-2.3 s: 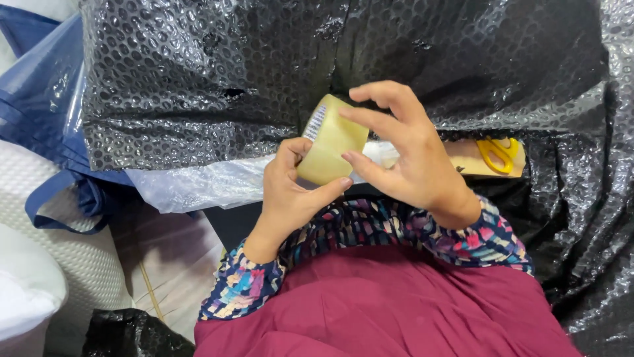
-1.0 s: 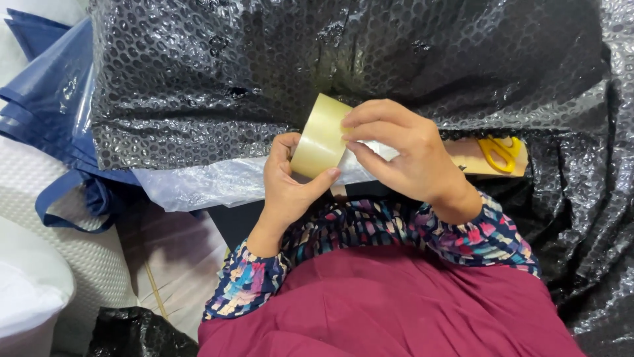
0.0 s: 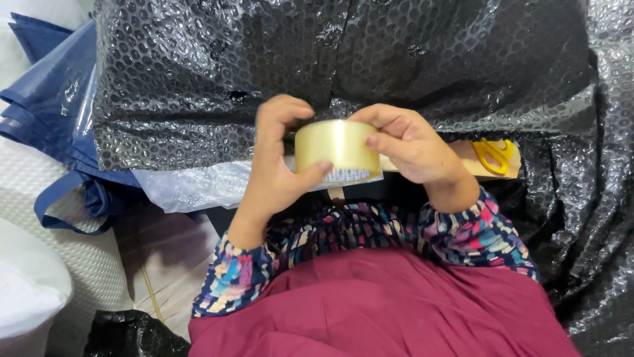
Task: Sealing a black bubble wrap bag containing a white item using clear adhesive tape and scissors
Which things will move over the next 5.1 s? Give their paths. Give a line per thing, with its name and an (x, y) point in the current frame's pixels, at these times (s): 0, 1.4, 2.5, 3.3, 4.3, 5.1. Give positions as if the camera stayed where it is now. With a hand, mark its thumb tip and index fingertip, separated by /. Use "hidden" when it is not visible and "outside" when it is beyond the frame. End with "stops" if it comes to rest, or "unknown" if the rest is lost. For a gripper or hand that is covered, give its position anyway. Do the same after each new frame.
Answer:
roll of clear adhesive tape: (337, 150) (328, 140) stops
left hand: (329, 165)/(308, 121) (319, 173)/(305, 148) (323, 178)/(310, 165) (320, 163)/(322, 155) (322, 164)/(322, 152) (326, 167)/(323, 153)
right hand: (367, 136)/(350, 120) (337, 178)/(360, 148) (327, 162)/(329, 162) (368, 149)/(361, 135) (359, 153)/(353, 151) (353, 154)/(351, 147)

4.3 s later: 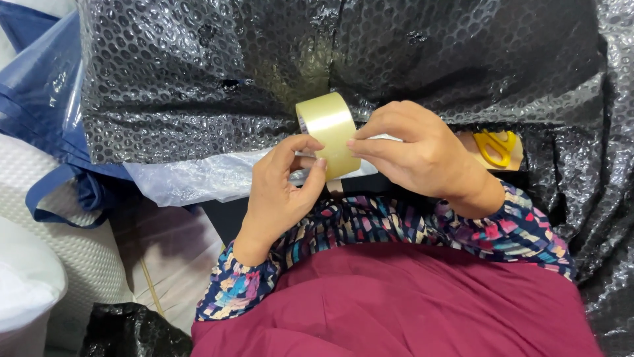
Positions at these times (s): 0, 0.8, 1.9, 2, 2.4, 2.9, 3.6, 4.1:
left hand: (319, 160)/(319, 148) (323, 163)/(320, 149) (327, 172)/(323, 150) (327, 173)/(322, 149) (329, 176)/(316, 144) (327, 178)/(317, 144) (321, 157)/(318, 154) (327, 155)/(321, 147)
right hand: (357, 149)/(351, 147) (351, 149)/(349, 143) (345, 140)/(343, 146) (344, 143)/(336, 142) (337, 145)/(336, 148) (326, 160)/(325, 157) (340, 155)/(333, 142) (352, 137)/(351, 141)

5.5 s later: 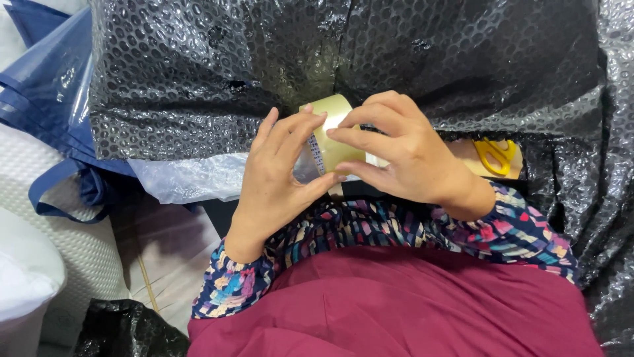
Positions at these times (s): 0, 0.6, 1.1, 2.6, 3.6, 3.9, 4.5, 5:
left hand: (343, 171)/(323, 118) (342, 172)/(319, 122) (333, 154)/(326, 137) (334, 139)/(331, 143) (333, 142)/(329, 143) (330, 150)/(327, 148) (326, 149)/(324, 148) (323, 144)/(325, 146)
right hand: (336, 163)/(331, 133) (320, 146)/(327, 147) (336, 145)/(324, 141) (359, 139)/(361, 135) (352, 149)/(352, 132) (349, 144)/(353, 142) (345, 149)/(344, 145) (344, 137)/(346, 135)

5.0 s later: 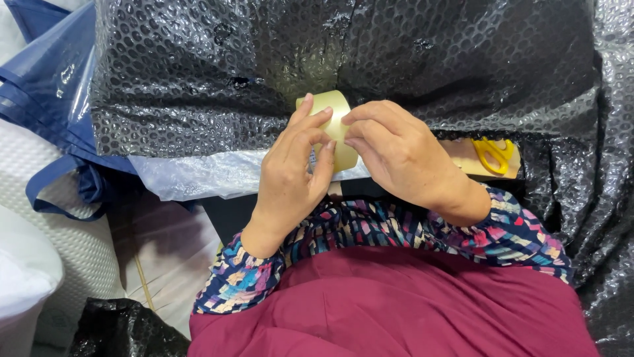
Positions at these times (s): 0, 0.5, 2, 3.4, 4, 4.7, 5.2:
roll of clear adhesive tape: (329, 132) (328, 133) (328, 132) (334, 143) (336, 144) (340, 145) (336, 123)
left hand: (327, 141)/(329, 143) (328, 137)/(328, 137) (316, 146)/(314, 145) (316, 141)/(316, 145) (323, 140)/(323, 141) (315, 122)/(327, 109) (316, 104)/(332, 107)
right hand: (349, 134)/(351, 132) (349, 130)/(349, 128) (337, 132)/(333, 115) (332, 174)/(376, 99) (346, 150)/(338, 138) (349, 123)/(345, 112) (345, 109)/(347, 99)

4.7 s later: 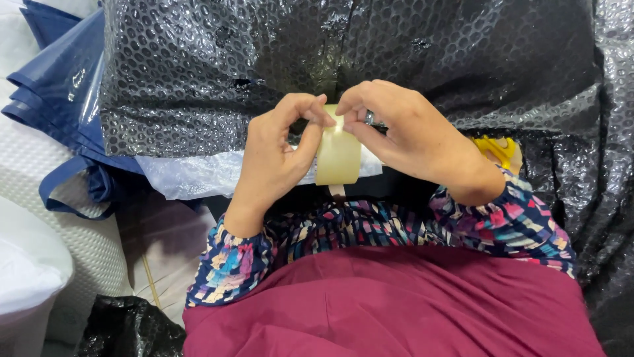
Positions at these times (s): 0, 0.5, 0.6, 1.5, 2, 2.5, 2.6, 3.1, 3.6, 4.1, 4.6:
roll of clear adhesive tape: (338, 145) (333, 123) (333, 124) (333, 127) (332, 128) (332, 118) (332, 119) (332, 123) (335, 126) (337, 125) (340, 118)
left hand: (313, 122)/(324, 110) (313, 105)/(329, 108) (312, 104)/(329, 103) (331, 114)/(315, 81) (328, 117)/(318, 93) (330, 131)/(324, 122) (331, 132)/(329, 124) (329, 138)/(321, 123) (329, 130)/(318, 128) (334, 123)/(320, 116) (332, 112)/(331, 124)
right hand: (346, 123)/(342, 113) (342, 110)/(343, 99) (340, 109)/(343, 98) (341, 119)/(347, 91) (348, 134)/(349, 111) (350, 129)/(351, 128) (351, 131)/(354, 131) (352, 133)/(358, 134) (354, 124)/(358, 125) (358, 120)/(362, 120) (466, 139)/(467, 138)

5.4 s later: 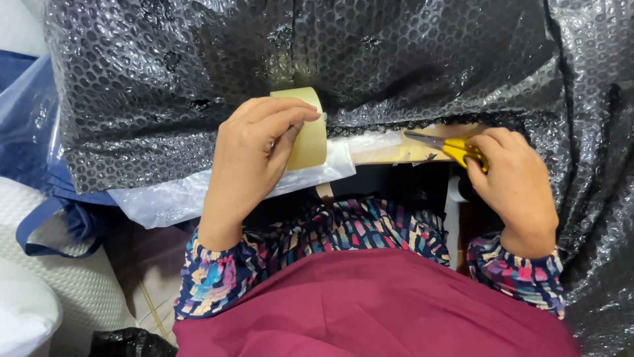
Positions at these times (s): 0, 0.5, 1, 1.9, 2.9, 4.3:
yellow-handled scissors: (448, 147) (458, 167) (391, 199) (379, 139) (382, 137) (363, 137)
left hand: (296, 123)/(315, 119) (296, 126)/(309, 132) (298, 125)/(310, 129) (302, 129)/(315, 116) (302, 128)/(321, 125) (302, 128)/(319, 125)
right hand: (472, 160)/(475, 149) (477, 178)/(463, 156) (406, 199)/(386, 187) (402, 160)/(389, 125) (400, 153)/(393, 124) (388, 153)/(375, 125)

